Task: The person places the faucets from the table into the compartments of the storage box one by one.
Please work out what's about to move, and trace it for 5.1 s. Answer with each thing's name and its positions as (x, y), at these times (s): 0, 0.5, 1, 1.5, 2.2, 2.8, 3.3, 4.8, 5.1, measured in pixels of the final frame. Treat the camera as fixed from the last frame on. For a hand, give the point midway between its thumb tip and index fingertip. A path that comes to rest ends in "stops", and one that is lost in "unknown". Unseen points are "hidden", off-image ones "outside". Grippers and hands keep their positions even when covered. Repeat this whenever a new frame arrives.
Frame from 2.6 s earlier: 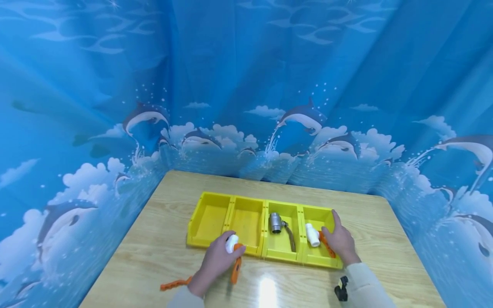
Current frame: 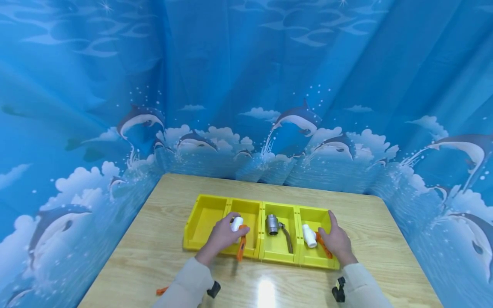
white plastic faucet with orange handle: (240, 229) (242, 229) (243, 230) (244, 230) (248, 231) (249, 228) (250, 226) (247, 221) (245, 219)

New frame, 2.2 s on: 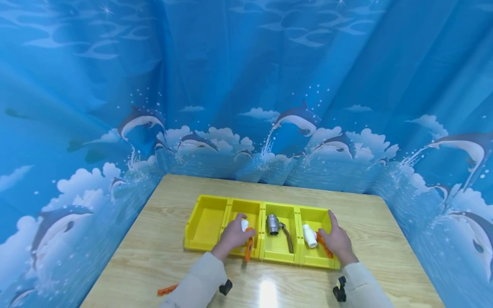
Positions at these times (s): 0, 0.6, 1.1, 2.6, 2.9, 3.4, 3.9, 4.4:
white plastic faucet with orange handle: (247, 231) (249, 228) (249, 226) (246, 221) stops

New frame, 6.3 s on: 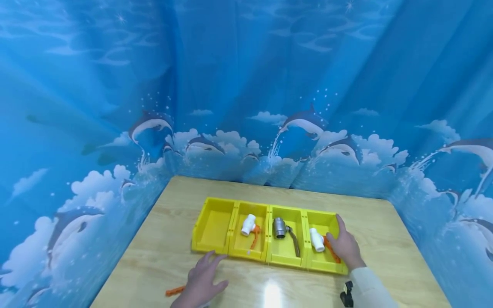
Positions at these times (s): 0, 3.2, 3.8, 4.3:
white plastic faucet with orange handle: (180, 291) hidden (207, 280) (209, 280)

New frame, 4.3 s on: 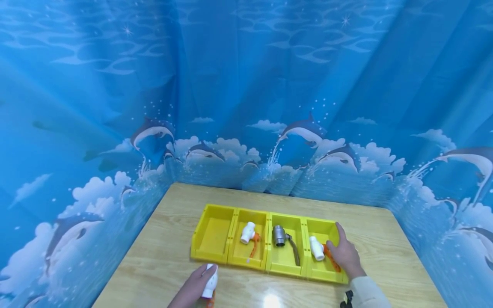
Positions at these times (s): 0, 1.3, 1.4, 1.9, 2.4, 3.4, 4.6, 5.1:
white plastic faucet with orange handle: (210, 286) (214, 285) (214, 284) (212, 282) (209, 278) (205, 263) (206, 246) (208, 242)
left hand: (212, 266) (218, 273) (218, 275) (221, 278) (215, 274) (210, 256) (209, 240) (211, 235)

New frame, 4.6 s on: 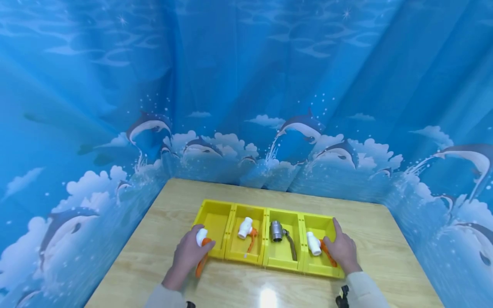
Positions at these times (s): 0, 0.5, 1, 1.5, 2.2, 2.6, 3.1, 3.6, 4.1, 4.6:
white plastic faucet with orange handle: (203, 242) (205, 238) (207, 234) (210, 232) (214, 230) (214, 229) (214, 228) (217, 224) stops
left hand: (207, 235) (208, 231) (210, 228) (213, 227) (217, 226) (217, 226) (218, 224) (219, 220) stops

